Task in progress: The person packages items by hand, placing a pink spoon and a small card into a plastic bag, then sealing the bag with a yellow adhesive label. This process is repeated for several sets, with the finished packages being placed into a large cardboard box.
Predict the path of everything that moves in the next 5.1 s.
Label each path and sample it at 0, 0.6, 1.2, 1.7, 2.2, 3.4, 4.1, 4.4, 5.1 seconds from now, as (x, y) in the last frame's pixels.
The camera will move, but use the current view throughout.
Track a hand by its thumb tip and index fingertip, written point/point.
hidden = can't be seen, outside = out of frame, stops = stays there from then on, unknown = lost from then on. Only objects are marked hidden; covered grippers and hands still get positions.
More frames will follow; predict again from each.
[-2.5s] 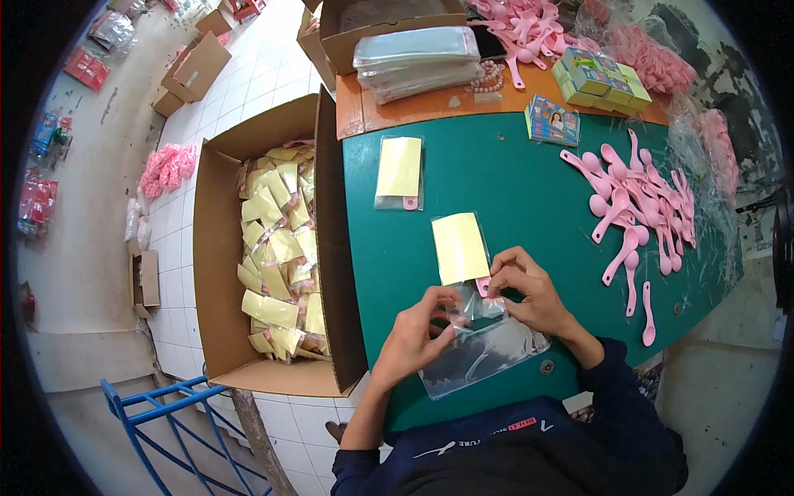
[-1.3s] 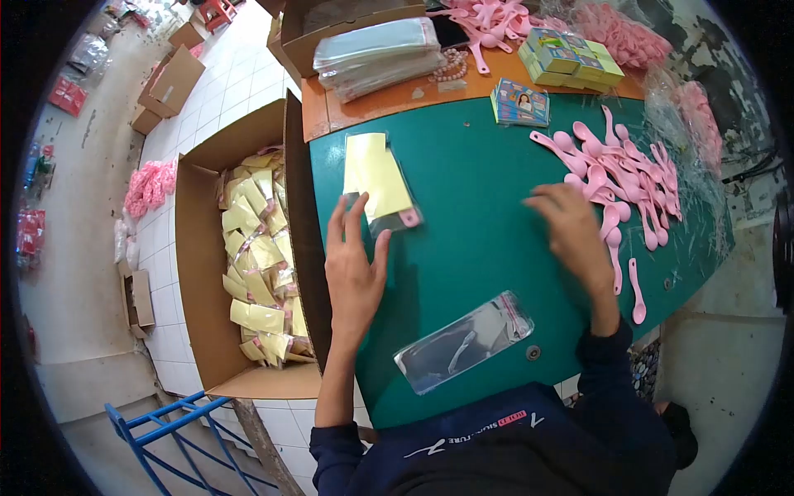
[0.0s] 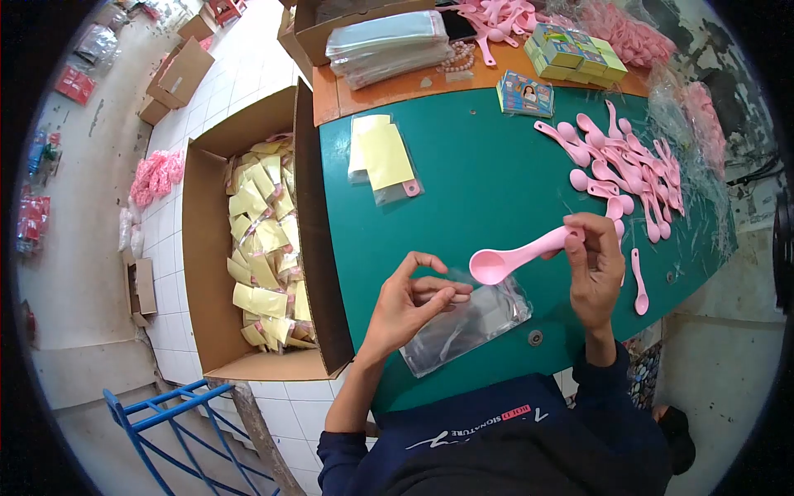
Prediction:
pink plastic spoon: (521, 255) (518, 246) (506, 253) (498, 262) (452, 279) (430, 278) (467, 279) (454, 243) (467, 240)
clear plastic bag: (457, 298) (442, 279) (456, 290) (456, 282) (457, 274) (433, 251) (470, 264) (459, 230) (454, 219)
picture card with yellow back: (527, 95) (527, 95) (527, 95) (527, 95) (527, 95) (502, 202) (476, 253) (455, 224) (454, 202)
left hand: (449, 288)/(441, 273) (445, 283)/(443, 252) (449, 281)/(448, 248) (459, 286)/(460, 249) (446, 246)/(473, 238) (433, 233)/(451, 240) (468, 261)/(450, 200) (431, 254)/(407, 194) (435, 286)/(418, 248)
right hand: (559, 239)/(559, 222) (556, 227)/(556, 209) (545, 226)/(543, 207) (531, 240)/(531, 215) (527, 272)/(483, 245) (547, 181)/(528, 169) (490, 250)/(492, 237) (492, 221)/(504, 212) (470, 289)/(466, 266)

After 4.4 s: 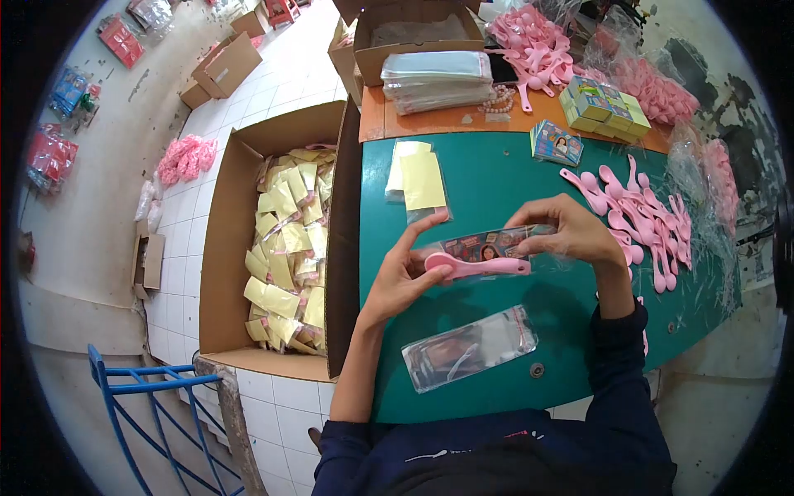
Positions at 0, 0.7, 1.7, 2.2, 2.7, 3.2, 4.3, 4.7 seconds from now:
pink plastic spoon: (476, 267) (486, 268) (474, 294) (489, 286) (479, 299) (480, 297) (469, 202) (469, 202)
clear plastic bag: (484, 254) (478, 246) (471, 260) (472, 262) (465, 268) (461, 267) (460, 176) (460, 176)
picture card with yellow back: (481, 248) (478, 231) (470, 254) (471, 252) (465, 261) (461, 262) (460, 171) (460, 171)
pink plastic spoon: (584, 191) (584, 191) (584, 191) (584, 191) (584, 191) (584, 191) (570, 187) (579, 259)
clear plastic bag: (470, 348) (470, 348) (470, 348) (470, 348) (470, 348) (470, 348) (470, 348) (486, 337)
left hand: (456, 272)/(442, 215) (452, 305)/(440, 270) (446, 302)/(458, 286) (442, 320)/(450, 309) (455, 314)/(448, 307) (450, 304)/(442, 295) (491, 319)/(494, 294) (490, 318)/(497, 294)
right hand: (514, 249)/(526, 243) (485, 312)/(483, 290) (660, 222)/(663, 210) (499, 297)/(498, 288) (495, 301)/(496, 296) (491, 286)/(497, 284) (571, 181)/(573, 169) (606, 246)/(609, 228)

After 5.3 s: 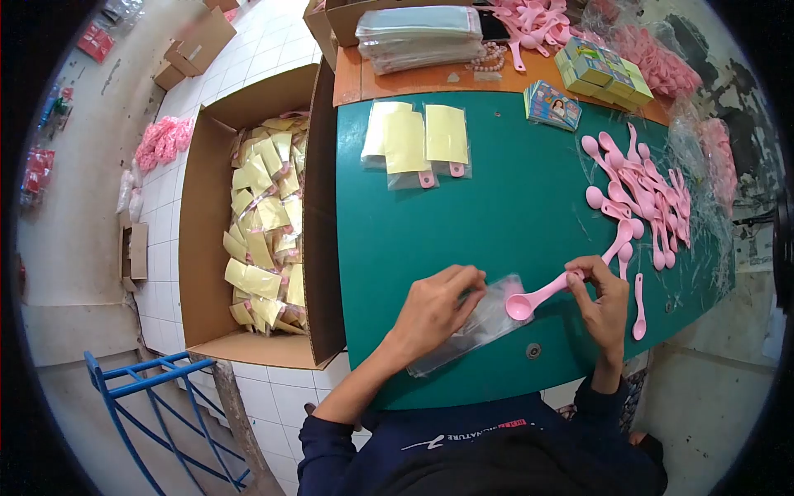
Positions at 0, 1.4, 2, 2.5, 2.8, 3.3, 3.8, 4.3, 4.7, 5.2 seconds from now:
pink plastic spoon: (543, 293) (520, 308) (440, 333) (446, 284) (448, 242) (459, 254) (488, 266) (495, 263) (458, 295) hidden
clear plastic bag: (478, 320) (488, 316) (454, 312) (473, 255) (472, 237) (482, 245) (506, 261) (501, 262) (437, 264) (435, 273)
picture card with yellow back: (555, 107) (555, 107) (555, 107) (570, 127) (565, 183) (552, 221) (513, 235) (492, 241) (439, 246) (439, 254)
left hand: (479, 291)/(476, 283) (486, 304)/(500, 280) (429, 304)/(458, 300) (454, 231)/(475, 235) (471, 191)/(483, 203) (483, 214)/(483, 227) (495, 241)/(488, 179) (435, 263)/(415, 204) (428, 314)/(398, 265) (419, 326)/(406, 283)
right hand: (572, 275)/(571, 265) (542, 315)/(556, 276) (573, 103)/(579, 96) (588, 125)/(589, 116) (593, 164)/(581, 144) (574, 202)/(556, 185) (514, 242)/(526, 227) (522, 245)/(522, 232) (468, 316)/(452, 286) (444, 348)/(443, 333)

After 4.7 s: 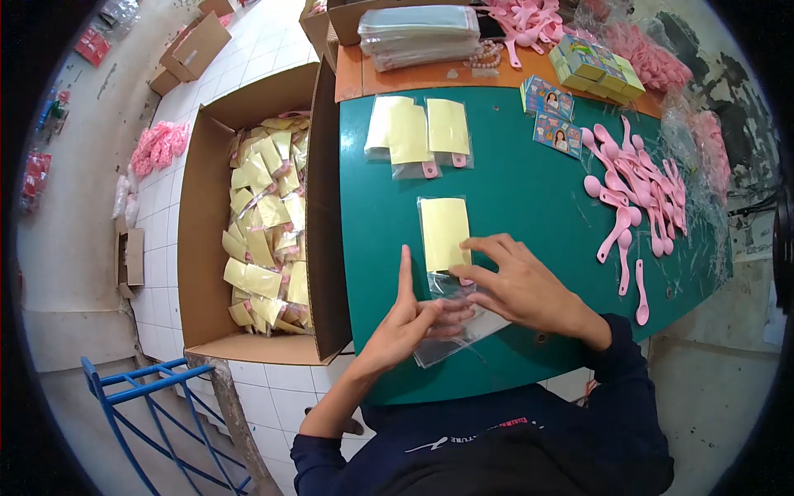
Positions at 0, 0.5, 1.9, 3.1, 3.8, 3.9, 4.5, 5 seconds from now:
pink plastic spoon: (466, 279) hidden (465, 285) (469, 282) (469, 285) (471, 285) (442, 115) (442, 115)
clear plastic bag: (447, 246) (446, 255) (441, 252) (446, 247) (447, 249) (448, 249) (420, 98) (420, 98)
picture card with yellow back: (445, 233) (445, 241) (442, 241) (446, 239) (447, 242) (448, 242) (417, 94) (417, 94)
clear plastic bag: (464, 334) (464, 334) (464, 334) (464, 334) (464, 334) (464, 334) (464, 334) (496, 308)
left hand: (437, 300)/(405, 253) (428, 312)/(413, 271) (426, 308)/(429, 277) (440, 295)/(434, 291) (438, 293)/(430, 270) (441, 293)/(432, 260) (480, 287)/(477, 255) (485, 284)/(490, 273)
right hand: (477, 301)/(460, 270) (455, 334)/(454, 318) (495, 289)/(495, 278) (484, 280)/(487, 280) (484, 277)/(480, 250) (485, 276)/(479, 245) (611, 191)/(607, 175) (621, 194)/(625, 187)

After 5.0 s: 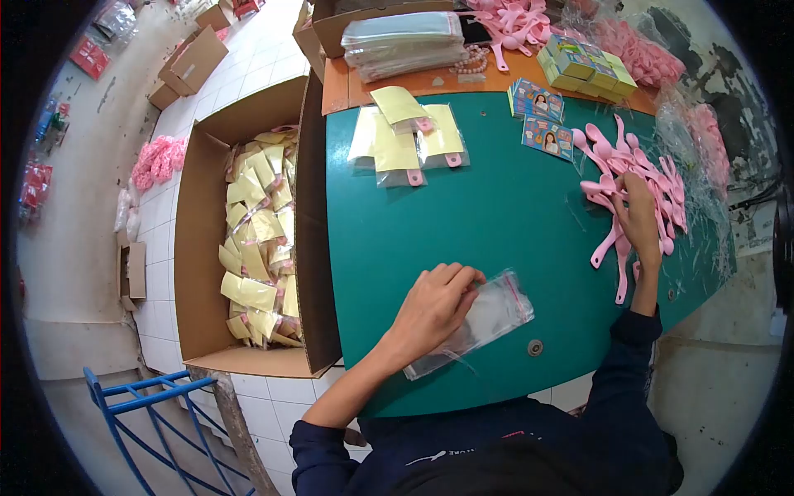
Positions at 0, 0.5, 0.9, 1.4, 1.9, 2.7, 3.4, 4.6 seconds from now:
picture card with yellow back: (547, 136) (547, 136) (547, 136) (547, 136) (547, 136) (548, 137) (516, 164) (483, 249)
pink plastic spoon: (603, 187) (567, 215) (526, 285) (540, 246) (503, 270) (443, 277) (441, 257) (457, 283)
clear plastic bag: (480, 320) (485, 316) (479, 311) (455, 305) (467, 295) (468, 236) (457, 236) (482, 256)
left hand: (472, 295)/(478, 283) (485, 302)/(480, 288) (477, 300)/(473, 289) (466, 283)/(453, 252) (478, 288)/(474, 255) (425, 244)/(458, 234) (444, 206)/(463, 210) (466, 241)/(460, 181)
right hand: (616, 195)/(620, 187) (587, 229)/(577, 205) (552, 273)/(539, 265) (556, 233)/(570, 205) (523, 257)/(543, 229) (562, 141)/(570, 124) (565, 157)/(551, 143) (498, 234)/(496, 219)

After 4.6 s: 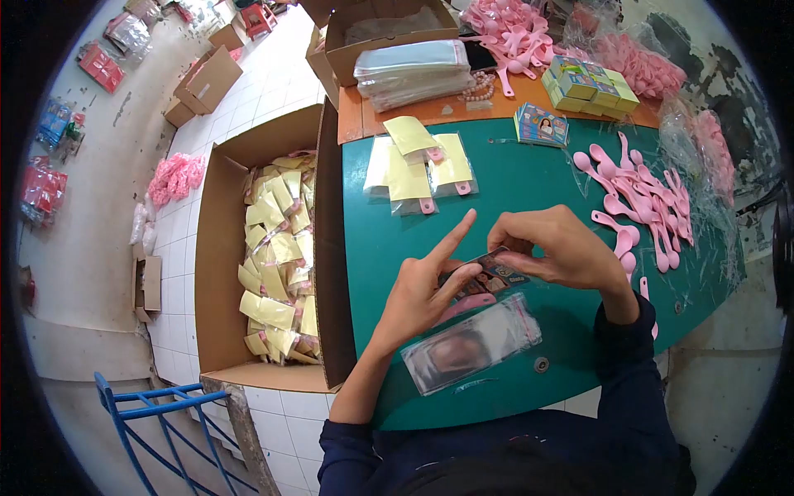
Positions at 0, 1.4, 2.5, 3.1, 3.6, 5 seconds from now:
picture card with yellow back: (489, 274) (488, 235) (449, 266) (450, 282) (454, 277) (449, 276)
pink plastic spoon: (464, 305) (487, 260) (479, 295) (467, 322) (484, 312) (479, 313)
clear plastic bag: (479, 285) (491, 242) (455, 275) (451, 290) (459, 291) (451, 283)
left hand: (473, 266)/(467, 212) (449, 271)/(440, 215) (437, 340)/(429, 304) (444, 339)/(437, 304) (440, 345)/(446, 335) (445, 315)/(435, 282)
right hand: (502, 260)/(499, 247) (522, 234)/(530, 220) (468, 351)/(466, 338) (629, 228)/(623, 211) (485, 325)/(482, 307) (483, 301)/(477, 263)

